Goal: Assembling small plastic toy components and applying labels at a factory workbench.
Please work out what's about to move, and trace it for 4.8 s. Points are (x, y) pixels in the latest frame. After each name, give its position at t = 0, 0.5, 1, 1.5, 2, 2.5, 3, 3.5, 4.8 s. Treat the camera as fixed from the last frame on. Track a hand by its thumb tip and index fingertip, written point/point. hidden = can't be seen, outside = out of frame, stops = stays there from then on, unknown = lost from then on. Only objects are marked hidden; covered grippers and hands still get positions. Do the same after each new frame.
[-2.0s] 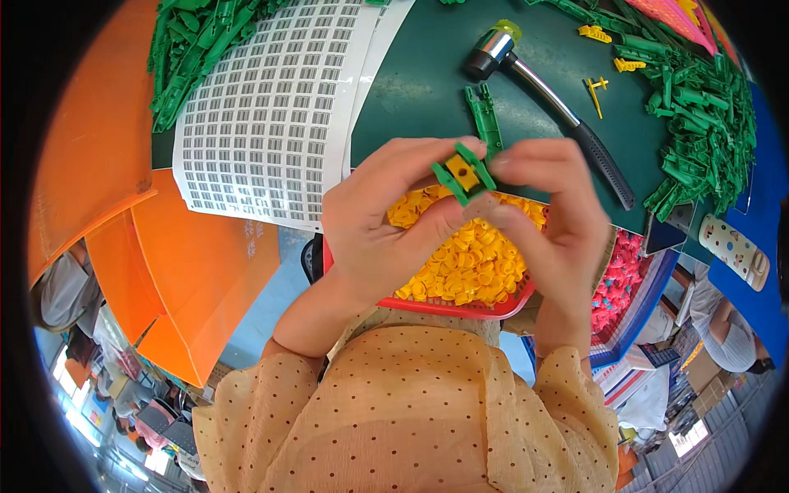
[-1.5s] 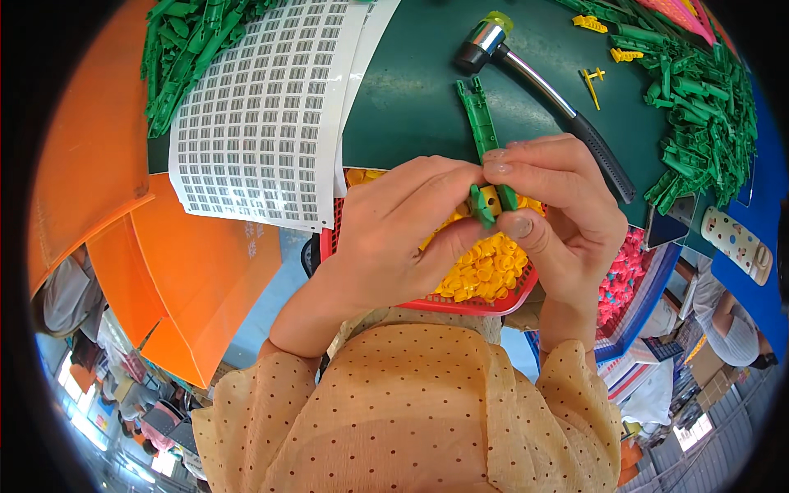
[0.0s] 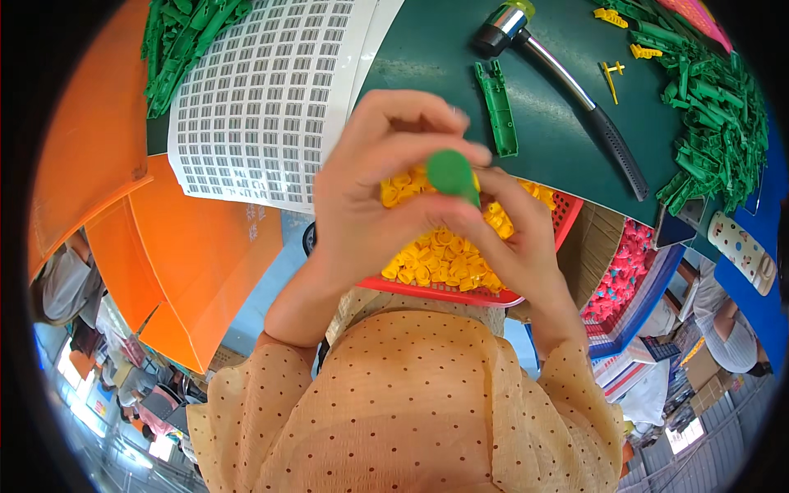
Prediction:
green cylindrical toy body: (454, 176) (442, 149) (494, 152) (478, 144) (479, 152) (472, 136) (487, 141) (491, 138) (606, 249)
yellow round cap: hidden hidden (523, 144) (495, 142) (499, 151) (501, 142) (505, 140) (507, 147) (630, 245)
left hand: (478, 209)/(461, 134) (456, 160)/(450, 123) (489, 161)/(495, 121) (474, 152)/(494, 118) (472, 157)/(492, 123) (470, 171)/(498, 118) (460, 157)/(514, 134) (495, 153)/(514, 133) (493, 140)/(493, 115)
right hand: (452, 225)/(455, 184) (447, 221)/(446, 205) (521, 155)/(518, 109) (482, 170)/(502, 124) (483, 187)/(501, 134) (479, 176)/(504, 126) (480, 158)/(513, 121) (520, 160)/(528, 99) (606, 265)/(620, 224)

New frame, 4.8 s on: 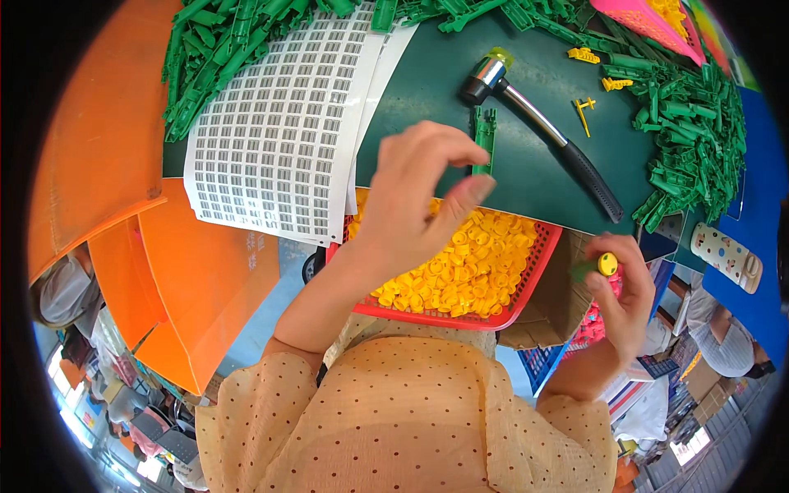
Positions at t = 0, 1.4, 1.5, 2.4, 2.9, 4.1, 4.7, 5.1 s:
green toy shell half: (485, 138) (462, 158) (462, 158) (464, 162) (464, 162) (464, 162) (433, 164) (447, 167)
yellow ribbed inner mechanism: (583, 55) (583, 55) (583, 58) (584, 93) (474, 192) (508, 154) (454, 161) (459, 164)
left hand: (477, 180)/(476, 158) (440, 177)/(443, 151) (439, 174)/(439, 150) (405, 164)/(407, 135) (440, 196)/(449, 192) (431, 183)/(433, 153) (434, 170)/(440, 142) (434, 170)/(443, 155)
right hand: (585, 284)/(595, 246) (472, 37)/(481, 22) (531, 38)/(540, 29) (574, 106)/(587, 71) (498, 209)/(499, 187) (513, 178)/(527, 149) (476, 180)/(464, 154) (475, 177)/(467, 155)

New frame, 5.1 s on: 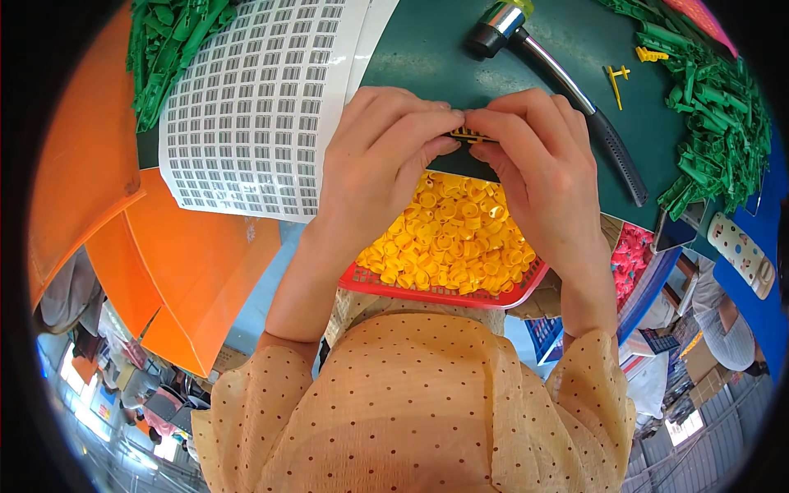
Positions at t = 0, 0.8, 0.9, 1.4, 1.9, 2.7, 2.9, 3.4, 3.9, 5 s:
green toy shell half: (454, 136) (457, 163) (478, 175) (480, 180) (499, 189) (474, 276) (482, 295) (490, 283) (487, 271) (442, 239)
yellow ribbed inner mechanism: (469, 134) (478, 174) (478, 176) (476, 177) (496, 186) (474, 283) (479, 302) (492, 288) (487, 280) (456, 244)
green toy shell half: hidden hidden hidden (662, 110) (516, 137) (481, 195) (593, 209) (542, 227) (542, 225) (477, 220)
left hand: (437, 138)/(448, 122) (470, 191)/(469, 132) (465, 190)/(465, 137) (451, 182)/(455, 134) (467, 196)/(474, 143) (458, 269)/(471, 230) (468, 298)/(481, 236) (471, 283)/(485, 223) (470, 276)/(479, 216) (464, 257)/(454, 197)
right hand: (486, 147)/(477, 123) (477, 201)/(507, 148) (528, 197)/(551, 150) (664, 120)/(674, 110) (528, 177)/(553, 140) (501, 209)/(519, 190) (546, 234)/(561, 187) (542, 240)/(596, 206) (550, 263)/(580, 232) (486, 264)/(510, 235)

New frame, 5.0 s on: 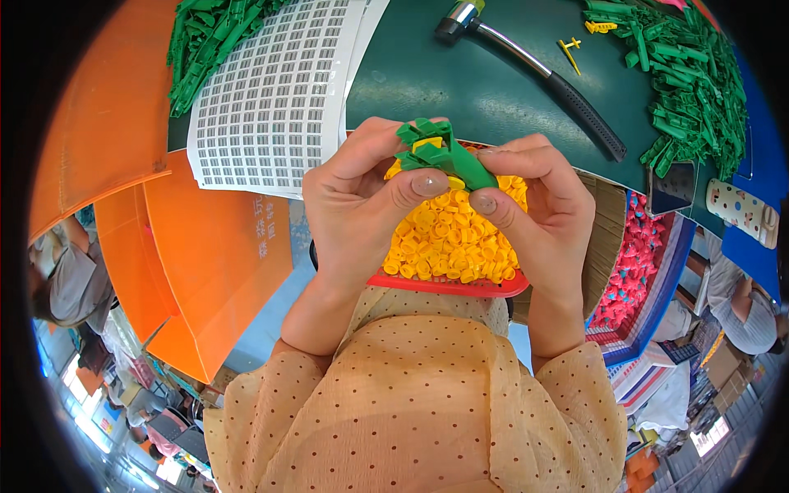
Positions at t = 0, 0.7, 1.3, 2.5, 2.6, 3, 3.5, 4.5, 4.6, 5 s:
green toy shell half: (419, 153) (461, 216) (478, 227) (453, 182) (461, 174) (449, 147) (480, 130) (476, 116) (468, 119) (473, 114)
yellow ribbed inner mechanism: (429, 150) (475, 212) hidden hidden hidden hidden hidden hidden hidden hidden
green toy shell half: (454, 155) (488, 211) (491, 218) (460, 178) (468, 171) (455, 144) (485, 126) hidden hidden hidden
yellow round cap: hidden hidden hidden hidden hidden (455, 197) (502, 108) (492, 103) stops
left hand: (444, 183)/(428, 126) (463, 232)/(476, 178) (459, 243)/(472, 204) (464, 202)/(461, 154) (460, 186)/(460, 143) (451, 157)/(452, 119) (461, 131)/(476, 99) (476, 130)/(481, 94) (466, 130)/(477, 94) (473, 127)/(480, 90)
right hand: (469, 199)/(484, 163) (478, 245)/(477, 186) (482, 250)/(491, 202) (471, 209)/(474, 172) (464, 212)/(463, 185) (465, 209)/(467, 192) (509, 122)/(500, 105) (496, 123)/(502, 81) (485, 125)/(490, 87) (480, 121)/(494, 88)

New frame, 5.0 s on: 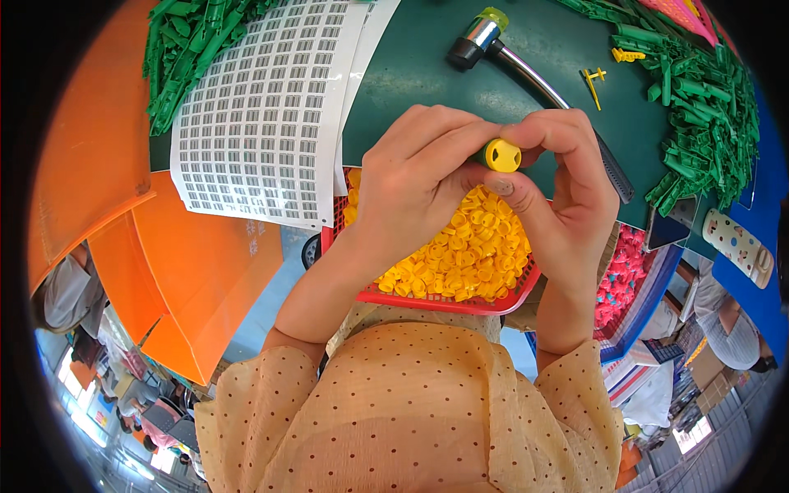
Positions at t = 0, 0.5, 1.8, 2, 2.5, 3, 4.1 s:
green toy shell half: (483, 155) (482, 155) (487, 152) (467, 155) (513, 201) hidden hidden
yellow round cap: (503, 155) (503, 155) (509, 152) (496, 146) (446, 189) hidden hidden
black-handled mallet: (550, 96) (550, 96) (681, 220) (590, 118) (575, 111) stops
left hand: (481, 166)/(495, 132) (476, 163)/(492, 132) (491, 162)/(500, 129) (495, 169)/(495, 133) (495, 216)/(481, 174) (489, 212)/(492, 199) outside
right hand: (492, 171)/(513, 138) (485, 179)/(512, 139) (619, 246)/(613, 241) (599, 155)/(605, 146) (519, 246)/(549, 182) (652, 230)/(663, 202) (638, 156)/(641, 151)

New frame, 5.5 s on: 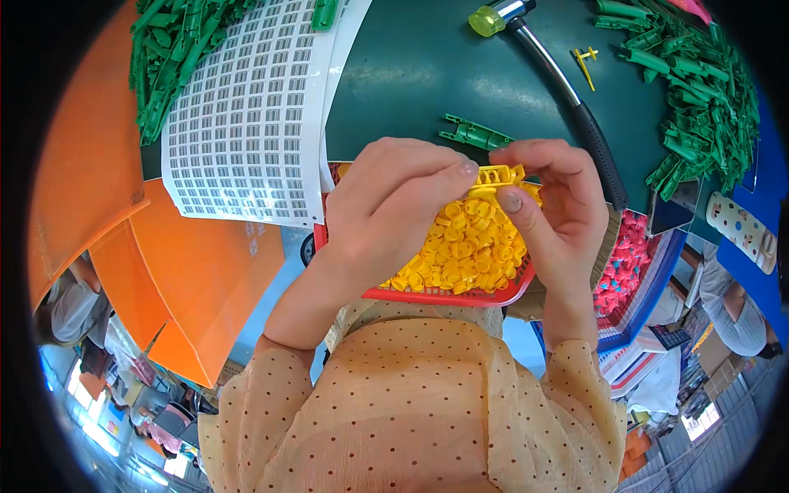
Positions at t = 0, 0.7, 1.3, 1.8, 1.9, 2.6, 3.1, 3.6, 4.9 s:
yellow ribbed inner mechanism: (496, 179) (534, 143) (475, 136) (477, 138) (478, 137) (495, 142) (469, 180) (448, 189) (464, 199)
green toy shell half: (477, 134) (477, 134) (456, 133) (458, 139) (460, 140) (478, 134) (454, 169) (450, 176) (482, 197)
left hand: (448, 177)/(465, 168) (457, 165)/(471, 132) (451, 146)/(467, 103) (453, 145)/(465, 124) (453, 147)/(470, 126) (461, 145)/(457, 102) (477, 203)/(475, 152) (465, 196)/(469, 156) (484, 215)/(497, 174)
right hand: (490, 206)/(513, 159) (525, 168)/(542, 144) (498, 159)/(495, 138) (498, 161)/(502, 154) (499, 158)/(503, 150) (505, 165)/(514, 136) (480, 198)/(498, 175) (480, 205)/(500, 180) (549, 222)/(562, 204)

